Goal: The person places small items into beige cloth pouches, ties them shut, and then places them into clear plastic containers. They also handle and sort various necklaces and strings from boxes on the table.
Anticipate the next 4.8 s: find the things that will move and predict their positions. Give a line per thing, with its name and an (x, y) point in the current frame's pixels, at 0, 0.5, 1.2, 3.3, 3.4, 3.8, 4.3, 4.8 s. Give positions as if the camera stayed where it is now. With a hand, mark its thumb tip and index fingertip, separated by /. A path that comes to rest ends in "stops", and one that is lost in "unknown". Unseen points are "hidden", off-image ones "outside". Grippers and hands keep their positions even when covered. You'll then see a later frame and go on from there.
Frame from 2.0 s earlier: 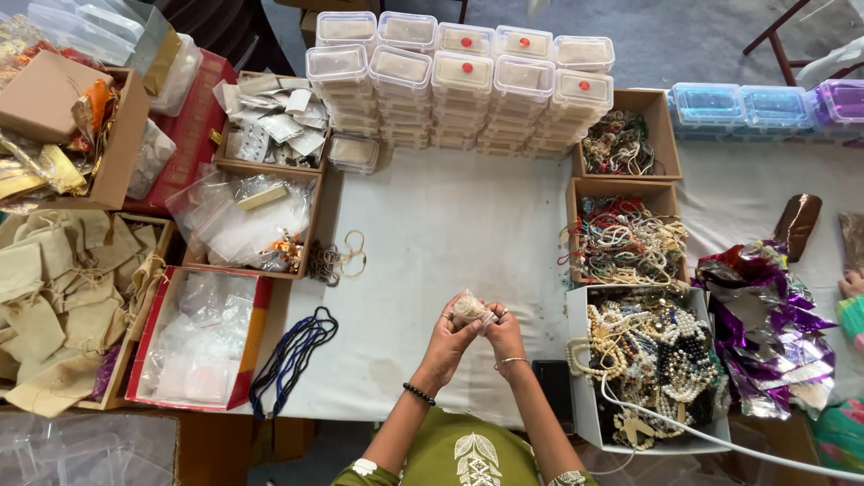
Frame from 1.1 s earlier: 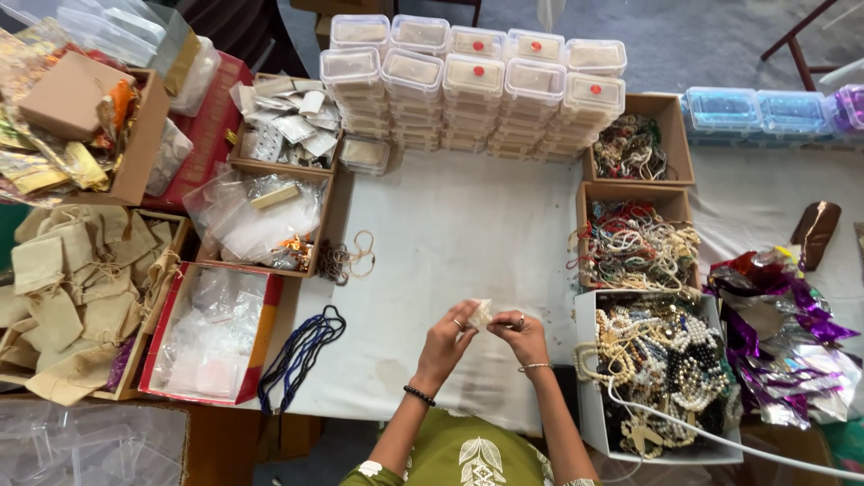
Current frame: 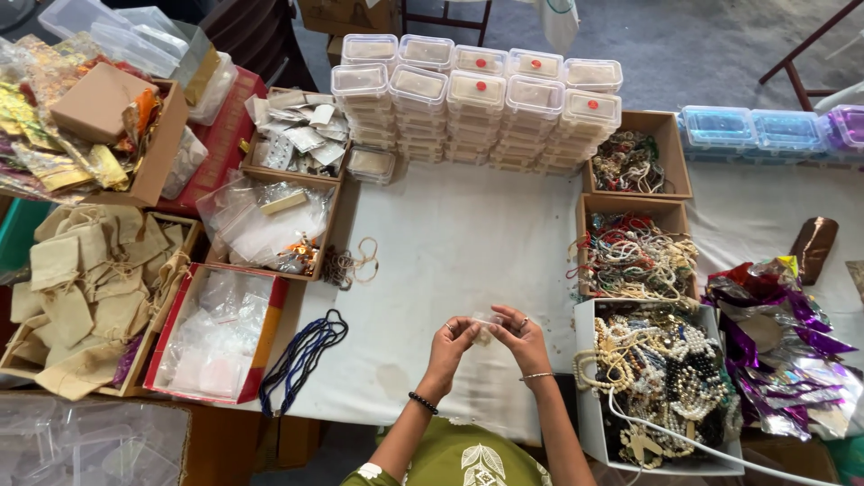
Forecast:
small clear plastic packet of pale beads: (482, 331) (484, 322) (474, 332) (473, 352) (478, 355) (482, 356) (454, 345) (458, 331)
beige cloth drawstring pouch: hidden hidden hidden hidden hidden (406, 308) (412, 305) (428, 320)
right hand: (492, 326)/(493, 307) (497, 318)/(497, 311) (490, 336)/(491, 326) (487, 355)/(486, 353) (489, 355)/(487, 355) (494, 362)/(491, 360) (468, 343)/(465, 341) (463, 324)/(466, 328)

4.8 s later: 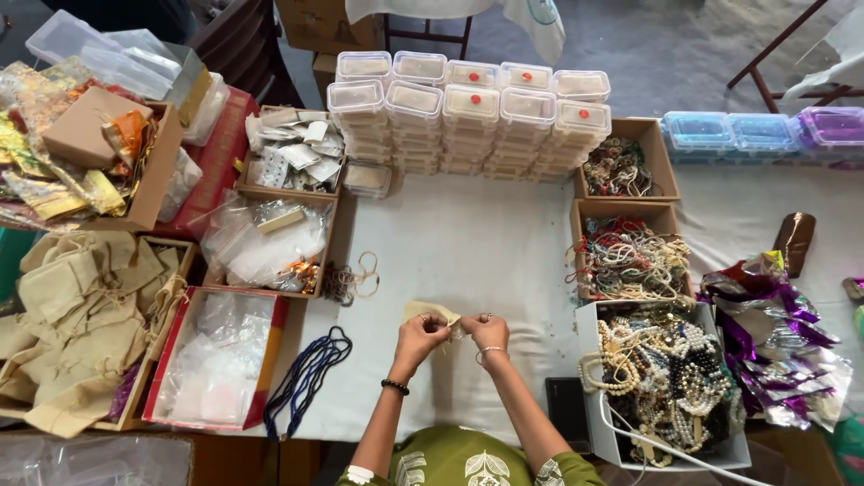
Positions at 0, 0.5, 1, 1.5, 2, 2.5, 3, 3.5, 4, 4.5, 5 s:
small clear plastic packet of pale beads: (459, 328) (475, 345) (481, 348) (488, 352) stops
beige cloth drawstring pouch: (429, 319) (434, 317) (442, 330) (436, 321) (452, 328) (410, 332) (422, 317) (480, 300) (462, 271) (458, 263) (470, 281)
left hand: (446, 328)/(444, 327) (440, 337)/(439, 321) (427, 337)/(408, 323) (423, 322)/(434, 328) (440, 334)/(445, 336) (392, 328)/(399, 324) (423, 319)/(416, 308) (470, 322)/(453, 294) (444, 275)/(426, 256) (455, 292)/(453, 282) (457, 304)/(456, 291)
right hand: (463, 321)/(466, 325) (484, 343)/(485, 341) (464, 354)/(456, 344) (435, 355)/(430, 343) (445, 365)/(445, 357) (435, 380)/(432, 371) (464, 351)/(463, 344) (521, 317)/(521, 313) (525, 313)/(529, 309) (527, 309)/(530, 303) (474, 311)/(499, 287)

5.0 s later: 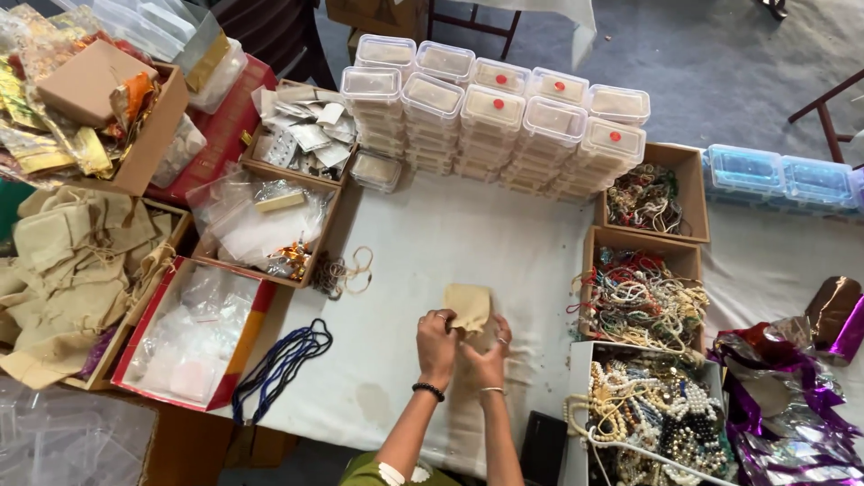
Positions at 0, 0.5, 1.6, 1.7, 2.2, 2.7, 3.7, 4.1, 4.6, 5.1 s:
beige cloth drawstring pouch: (468, 306) (466, 297) (466, 305) (460, 305) (459, 308) (459, 308) (449, 330) (452, 353) (453, 359) (449, 342)
left hand: (451, 329)/(452, 315) (453, 328)/(455, 315) (466, 339)/(463, 315) (455, 344)/(448, 326) (472, 385)/(466, 375) (467, 369)/(467, 368) (459, 357)/(458, 351) (446, 350)/(445, 345) (441, 345)/(443, 341) (424, 360)/(437, 350)
right hand: (469, 337)/(499, 316) (488, 325)/(513, 315) (519, 348)/(531, 326) (520, 352)/(529, 334) (481, 378)/(489, 371) (481, 383)/(478, 387) (471, 348)/(465, 356) (467, 367)/(464, 358) (454, 372)/(457, 356) (470, 372)/(462, 363)

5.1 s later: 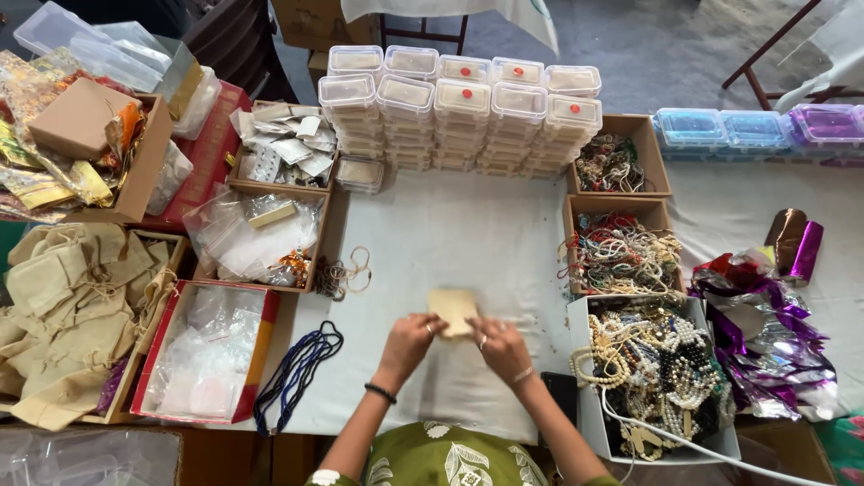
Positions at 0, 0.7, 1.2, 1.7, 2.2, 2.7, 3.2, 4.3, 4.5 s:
beige cloth drawstring pouch: (454, 311) (440, 318) (455, 319) (458, 325) (455, 318) (456, 316) (457, 307) (458, 325) (456, 329)
left hand: (432, 332)/(444, 321) (423, 330)/(424, 342) (448, 368)/(456, 338) (430, 353)/(428, 348) (452, 347)/(454, 344) (456, 358)/(457, 349) (453, 328)/(453, 322) (442, 321)/(440, 321) (440, 324)/(435, 324)
right hand: (478, 336)/(469, 329) (448, 350)/(453, 342) (492, 358)/(494, 342) (485, 359)/(489, 352) (478, 340)/(472, 334) (470, 353)/(465, 350) (469, 332)/(468, 324) (476, 318)/(478, 314) (475, 315)/(479, 312)

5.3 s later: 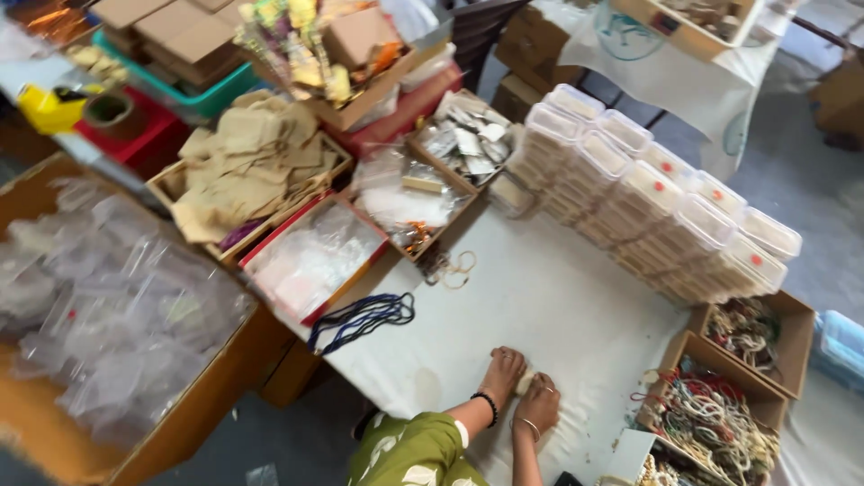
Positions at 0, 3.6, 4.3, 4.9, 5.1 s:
beige cloth drawstring pouch: (525, 382) (539, 389) (533, 379) (518, 396) (509, 392)
clear plastic container with red sticker: hidden hidden (267, 241) (402, 211) (413, 212)
clear plastic container with red sticker: hidden hidden (263, 212) (397, 177) (406, 184)
right hand: (537, 376)/(540, 375) (541, 387)/(560, 397) (550, 380)/(555, 379) (525, 401)/(530, 405) (517, 396)/(523, 398)

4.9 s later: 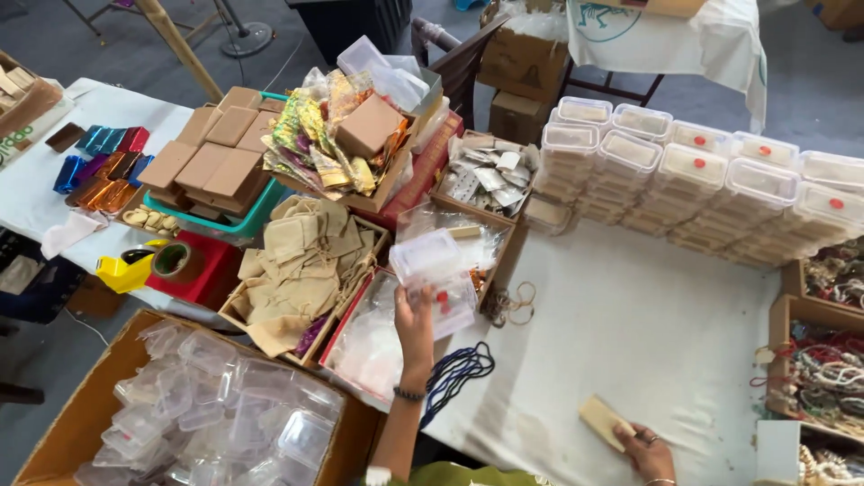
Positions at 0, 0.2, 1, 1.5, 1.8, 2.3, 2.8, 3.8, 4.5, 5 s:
beige cloth drawstring pouch: (606, 423) (599, 420) (603, 417) (615, 366) (601, 374) (610, 371) (596, 368) (596, 246) (581, 226) (581, 226)
clear plastic container with red sticker: (443, 294) (453, 285) (545, 324) (602, 371) (611, 375) (609, 370) (596, 368) (597, 245) (581, 225) (581, 225)
clear plastic container with red sticker: (425, 261) (433, 259) (448, 247) stops
left hand: (426, 288)/(421, 280) (453, 277)/(416, 260) (531, 337)/(516, 313) (579, 406)/(585, 404) (576, 407)/(583, 404) (573, 371)/(572, 348) (555, 362)/(563, 347) (575, 266)/(553, 259) (575, 260)/(575, 260) (490, 257)/(480, 252)
right hand: (616, 426)/(622, 427) (606, 423)/(612, 422) (608, 425)/(609, 425) (610, 387)/(605, 385) (602, 394)/(597, 395) (607, 412)/(607, 369) (605, 382)/(596, 367) (659, 410)/(651, 406) (660, 404)/(653, 402) (656, 383)/(649, 379)

